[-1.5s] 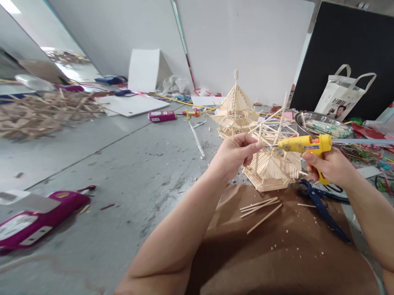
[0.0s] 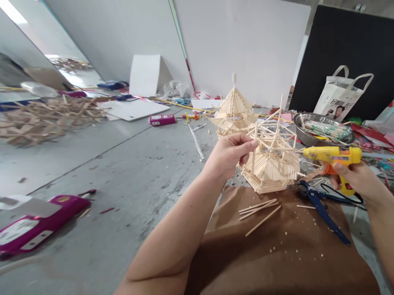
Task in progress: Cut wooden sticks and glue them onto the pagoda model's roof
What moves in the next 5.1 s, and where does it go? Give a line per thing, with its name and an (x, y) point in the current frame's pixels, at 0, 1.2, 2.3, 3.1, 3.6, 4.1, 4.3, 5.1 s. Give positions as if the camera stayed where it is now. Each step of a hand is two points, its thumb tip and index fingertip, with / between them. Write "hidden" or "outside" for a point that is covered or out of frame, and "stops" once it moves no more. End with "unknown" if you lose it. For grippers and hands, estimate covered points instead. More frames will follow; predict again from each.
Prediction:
yellow hot glue gun: (337, 157) (342, 172) hidden hidden hidden hidden hidden hidden
thin wooden stick: (255, 143) (273, 140) stops
left hand: (259, 143)/(251, 148) (279, 127)/(273, 133) stops
right hand: (332, 165)/(327, 173) (340, 161)/(348, 170) (281, 122)/(277, 125) (278, 115)/(278, 128) stops

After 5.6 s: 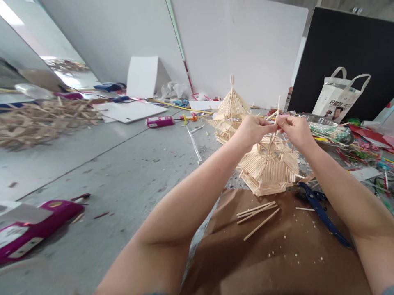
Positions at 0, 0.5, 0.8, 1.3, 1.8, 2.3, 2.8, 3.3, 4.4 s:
left hand: (278, 127)/(273, 134) (279, 126)/(273, 134) (278, 127)/(273, 134) (279, 127)/(272, 134) (279, 127)/(273, 133) (261, 125)/(260, 132) (247, 167)/(244, 168) (249, 166)/(248, 166) (247, 152)/(242, 153)
right hand: (276, 117)/(277, 130) (276, 117)/(277, 129) (275, 117)/(277, 129) (276, 116)/(278, 130) (276, 117)/(277, 129) (289, 119)/(286, 128) (305, 153)/(303, 152) (295, 159)/(299, 155) (296, 174)/(296, 174)

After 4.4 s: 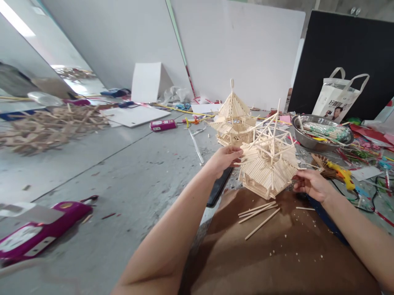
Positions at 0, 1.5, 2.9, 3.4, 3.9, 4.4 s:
yellow hot glue gun: (343, 175) (343, 175) hidden (340, 159) (342, 165) (341, 168)
thin wooden stick: (262, 224) hidden (280, 168) (279, 171) (282, 176) (284, 177)
left hand: (247, 153)/(242, 154) (280, 202)/(275, 205) (288, 165)/(284, 168) (284, 170)/(283, 172) (286, 175)/(285, 178) (285, 176)/(286, 179)
right hand: (296, 174)/(296, 174) (289, 196)/(288, 198) unknown

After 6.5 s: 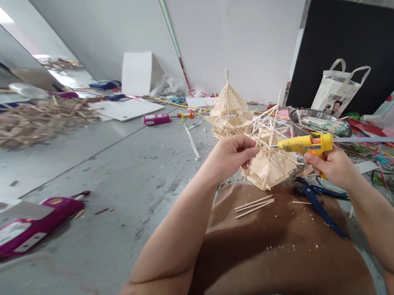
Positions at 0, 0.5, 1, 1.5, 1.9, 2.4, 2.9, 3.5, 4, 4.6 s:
yellow hot glue gun: (310, 145) (309, 144) (307, 143) (307, 143) (308, 147) (347, 147) (334, 162) hidden hidden hidden
thin wooden stick: (256, 149) (256, 148) (255, 147) (256, 148) (256, 148) (255, 151) (270, 137) (271, 134) stops
left hand: (258, 151)/(256, 154) (258, 151)/(256, 154) (258, 151)/(256, 153) (258, 151)/(256, 154) (259, 151)/(256, 154) (259, 148)/(255, 150) (273, 131)/(263, 138) (277, 124)/(266, 131) stops
right hand: (305, 156)/(303, 156) (305, 157)/(302, 152) (302, 154)/(300, 150) (302, 155)/(300, 150) (302, 157)/(303, 157) (344, 149)/(343, 155) (337, 158)/(342, 167) (282, 118)/(284, 128) (273, 115)/(279, 126) (272, 113)/(279, 125)

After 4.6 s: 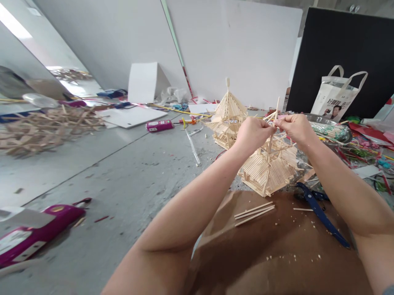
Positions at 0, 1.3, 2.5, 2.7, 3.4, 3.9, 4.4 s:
right hand: (271, 119)/(279, 131) (274, 122)/(271, 121) (278, 125)/(277, 129) (277, 128)/(277, 135) (270, 145)/(268, 147) stops

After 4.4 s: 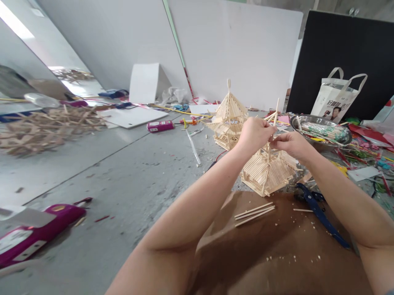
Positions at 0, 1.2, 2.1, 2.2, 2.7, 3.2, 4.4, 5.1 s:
wooden pagoda model with unfinished roof: (268, 167) (268, 167) (267, 165) (267, 165) (270, 164) (273, 162) (271, 159) (271, 159)
left hand: (274, 130)/(271, 139) (270, 124)/(265, 137) (240, 153)/(239, 156) (240, 152)/(239, 154) (237, 146)/(237, 146) (242, 149)/(242, 147) (219, 136)/(219, 133) (276, 184)/(276, 185)
right hand: (270, 146)/(269, 149) (271, 143)/(274, 147) (294, 148)/(295, 150) (292, 148)/(294, 150) (297, 153)/(299, 152) (304, 161)/(305, 160) (285, 190)/(286, 193) (277, 203)/(275, 206)

